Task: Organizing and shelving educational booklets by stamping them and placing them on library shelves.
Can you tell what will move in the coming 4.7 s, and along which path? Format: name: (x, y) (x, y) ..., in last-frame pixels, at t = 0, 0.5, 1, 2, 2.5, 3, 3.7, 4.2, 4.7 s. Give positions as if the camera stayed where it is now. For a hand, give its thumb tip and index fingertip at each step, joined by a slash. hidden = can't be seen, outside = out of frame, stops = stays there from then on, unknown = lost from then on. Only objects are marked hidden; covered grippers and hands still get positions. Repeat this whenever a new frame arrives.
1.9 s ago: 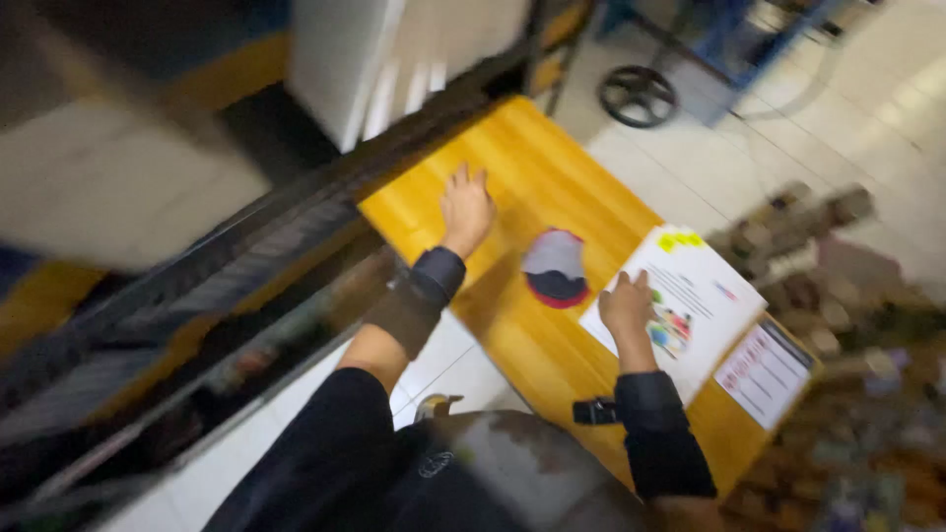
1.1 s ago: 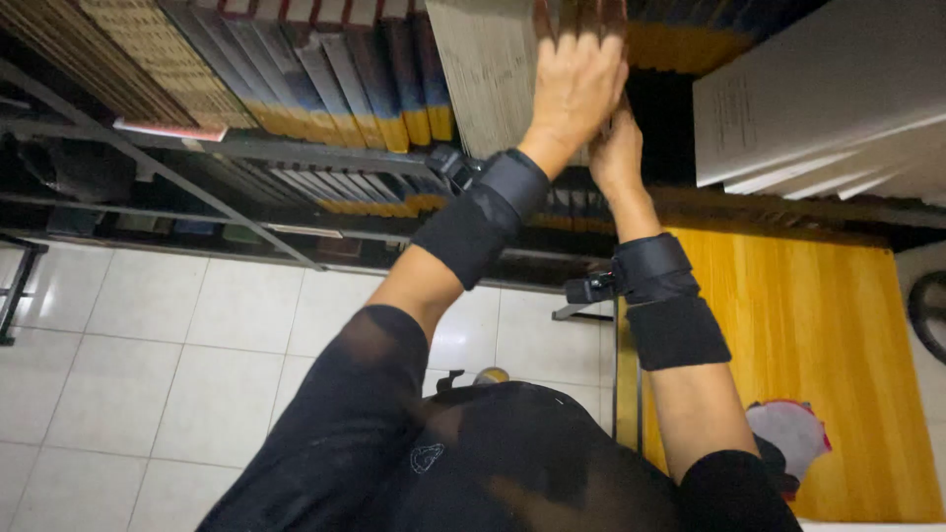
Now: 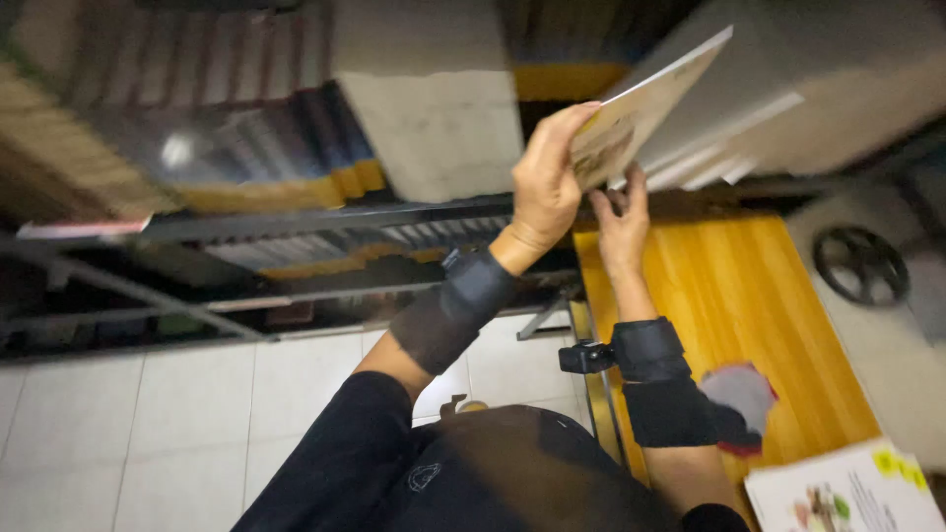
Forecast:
white Arts 9 booklet: (639, 115) (875, 359) outside outside outside stops
white Arts 9 booklet: hidden hidden hidden hidden hidden hidden (529, 43) (530, 43) (723, 134)
left hand: (564, 151)/(588, 104) (825, 268)/(854, 222) (836, 525)/(875, 511) (805, 465)/(809, 464) (622, 210)/(643, 197) (506, 89)/(521, 45) (524, 66)/(509, 25) (544, 116)/(536, 73) (596, 140)/(606, 102)
right hand: (596, 194)/(628, 163) (805, 416)/(812, 414) outside outside (675, 322)/(692, 300) (542, 172)/(566, 130) (522, 119)/(522, 105) (526, 154)/(529, 143) (645, 203)/(693, 177)

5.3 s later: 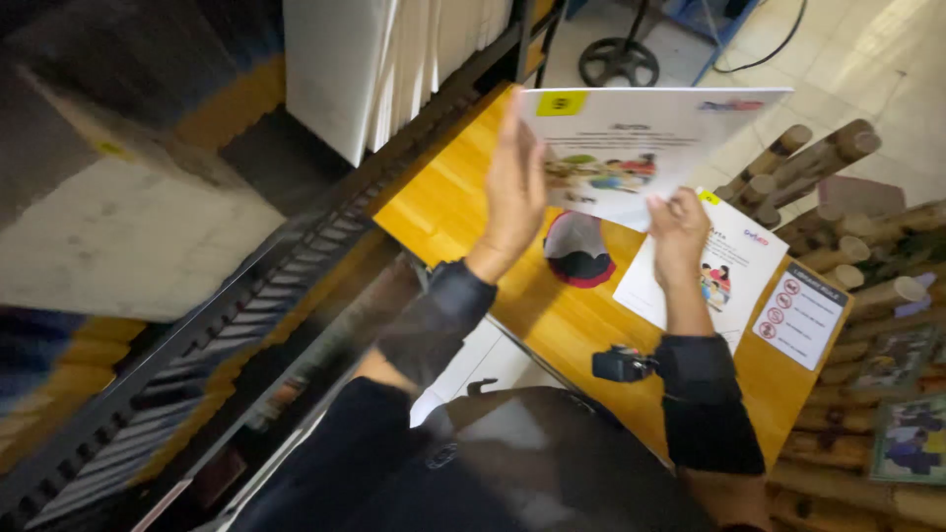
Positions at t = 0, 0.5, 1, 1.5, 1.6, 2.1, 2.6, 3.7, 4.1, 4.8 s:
white Arts 9 booklet: (628, 152) (770, 205) (749, 272) (734, 278) (736, 277) (704, 287) stops
white Arts 9 booklet: hidden hidden hidden hidden hidden hidden hidden outside (157, 178) (768, 195)
left hand: (532, 143)/(510, 92) (680, 228)/(701, 167) (670, 283)/(671, 262) (651, 269)/(652, 261) (633, 268)/(630, 265) (364, 209)/(347, 190) (79, 230)/(0, 211) (73, 252)/(2, 254) (158, 243)/(130, 232) (687, 147)/(681, 138)
right hand: (649, 202)/(661, 207) (755, 278)/(762, 271) (719, 319)/(733, 303) (713, 319)/(726, 305) (704, 308)/(715, 299) (505, 233)/(504, 206) (208, 273)/(179, 234) (166, 272)/(159, 265) (297, 216)/(287, 163) (780, 247)/(795, 238)

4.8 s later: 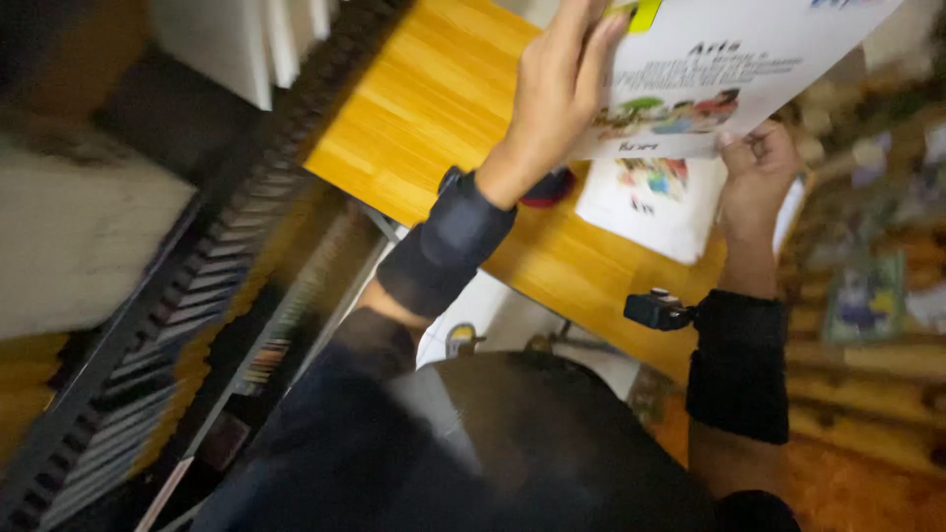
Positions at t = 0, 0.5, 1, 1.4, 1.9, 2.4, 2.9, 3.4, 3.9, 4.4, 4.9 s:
white Arts 9 booklet: (702, 74) (735, 155) (670, 175) (674, 177) (660, 164) stops
white Arts 9 booklet: hidden hidden hidden hidden hidden hidden hidden outside outside outside (732, 38)
left hand: (610, 26)/(603, 15) (657, 162)/(659, 101) (635, 191)/(623, 139) (631, 189)/(615, 147) (482, 117)/(461, 79) (84, 151)/outside outside (2, 182)/outside (50, 196)/outside (322, 15)/outside (621, 84)/(606, 26)
right hand: (722, 137)/(736, 125) (733, 222)/(739, 223) (690, 224)/(708, 212) (687, 228)/(691, 219) (643, 160)/(661, 132) (338, 170)/(322, 142) (108, 193)/(81, 168) (118, 210)/(120, 206) (193, 141)/(168, 70) (522, 79)/(531, 43) (710, 151)/(714, 144)

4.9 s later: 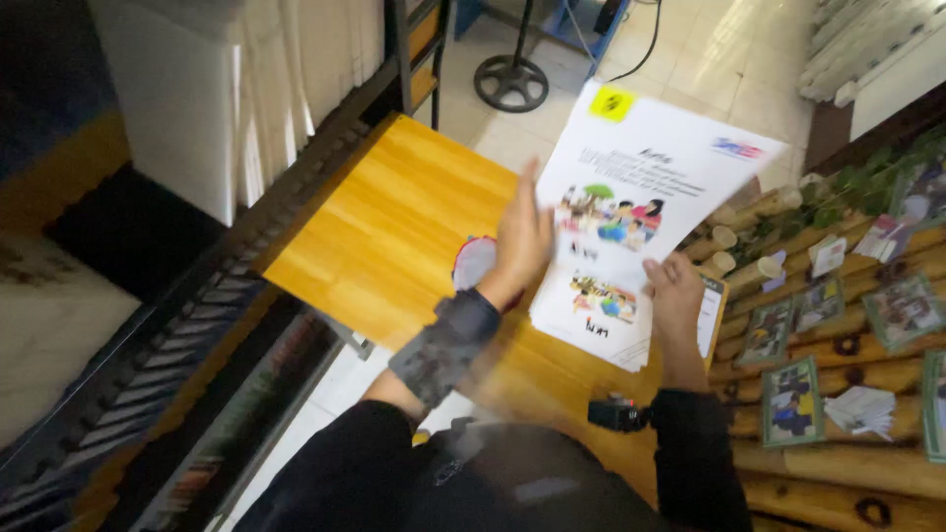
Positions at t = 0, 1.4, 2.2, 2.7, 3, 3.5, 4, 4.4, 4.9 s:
white Arts 9 booklet: (639, 185) (635, 254) (506, 277) (506, 277) (506, 277) (506, 277) (506, 277) (506, 277) hidden
white Arts 9 booklet: hidden hidden hidden hidden hidden outside (259, 200) (577, 181) (617, 243)
left hand: (548, 210)/(529, 160) (552, 238)/(555, 213) outside outside outside outside (121, 200)/(92, 163) (511, 172)/(474, 115) (577, 255)/(577, 227)
right hand: (646, 263)/(649, 256) (646, 284)/(664, 263) (179, 334)/(155, 314) (49, 345)/(63, 330) (21, 346)/(25, 335) (88, 300)/(63, 263) (423, 214)/(428, 204) (614, 253)/(624, 246) (636, 293)/(645, 286)

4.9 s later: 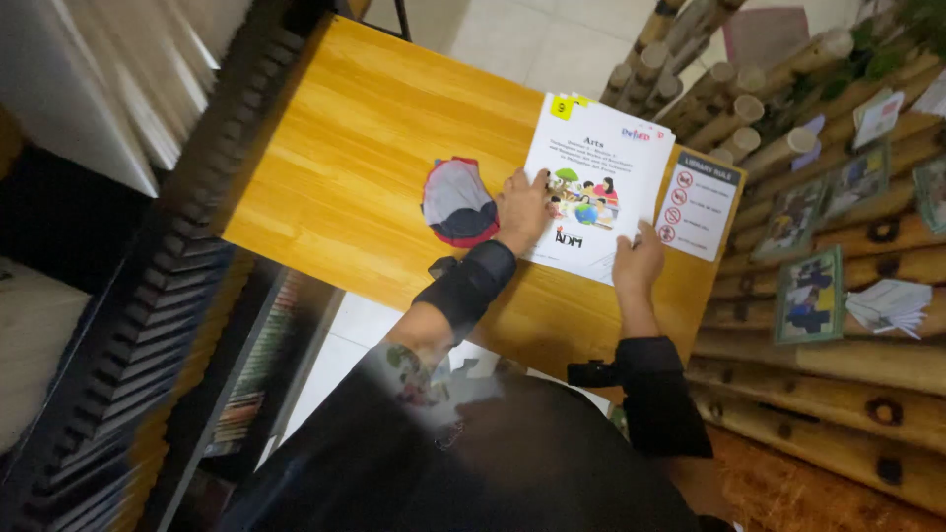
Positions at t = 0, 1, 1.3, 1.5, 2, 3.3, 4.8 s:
white Arts 9 booklet: (591, 189) (529, 209) (529, 209) (529, 209) (529, 209) (529, 209) hidden
white Arts 9 booklet: hidden hidden hidden hidden hidden outside (616, 193)
left hand: (549, 204)/(546, 170) (317, 198)/(292, 162) (20, 327)/outside outside outside outside (571, 212)/(568, 174)
right hand: (622, 238)/(632, 228) (462, 216)/(456, 184) (253, 273)/(228, 248) (120, 330)/(89, 309) outside (128, 263)/(111, 188) (634, 236)/(645, 218)

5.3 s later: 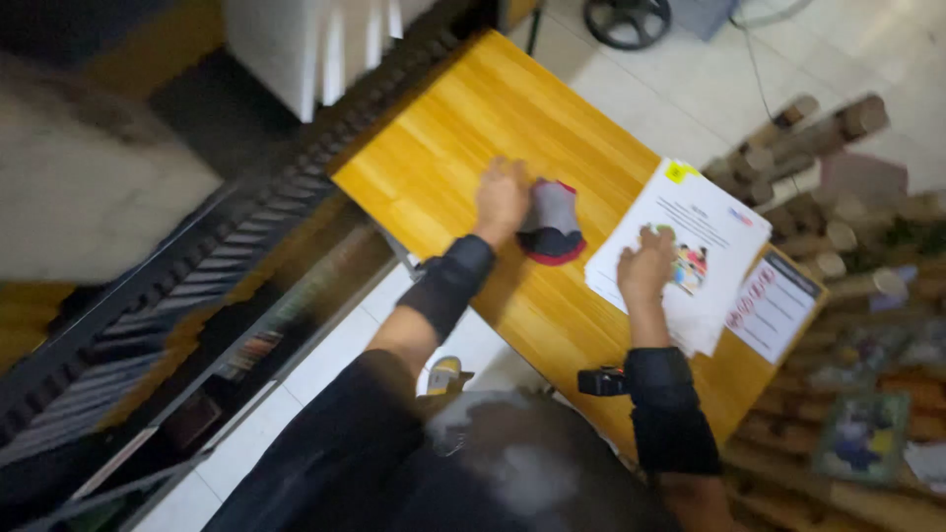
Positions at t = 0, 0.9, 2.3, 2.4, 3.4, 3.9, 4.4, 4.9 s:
white Arts 9 booklet: hidden hidden (160, 82) (232, 71) (730, 212) (693, 254) (688, 240) (688, 240)
left hand: (524, 182)/(521, 159) outside (17, 199)/outside (54, 182)/(27, 152) (646, 198)/(650, 155) (638, 247)/(652, 214) (521, 175)/(513, 147) (78, 152)/(0, 112)
right hand: (630, 250)/(649, 228) (110, 192)/(79, 154) (286, 143)/(288, 76) (330, 133)/(340, 68) (743, 286)/(748, 284) (714, 317)/(728, 304) (649, 262)/(668, 237) (334, 207)/(320, 185)

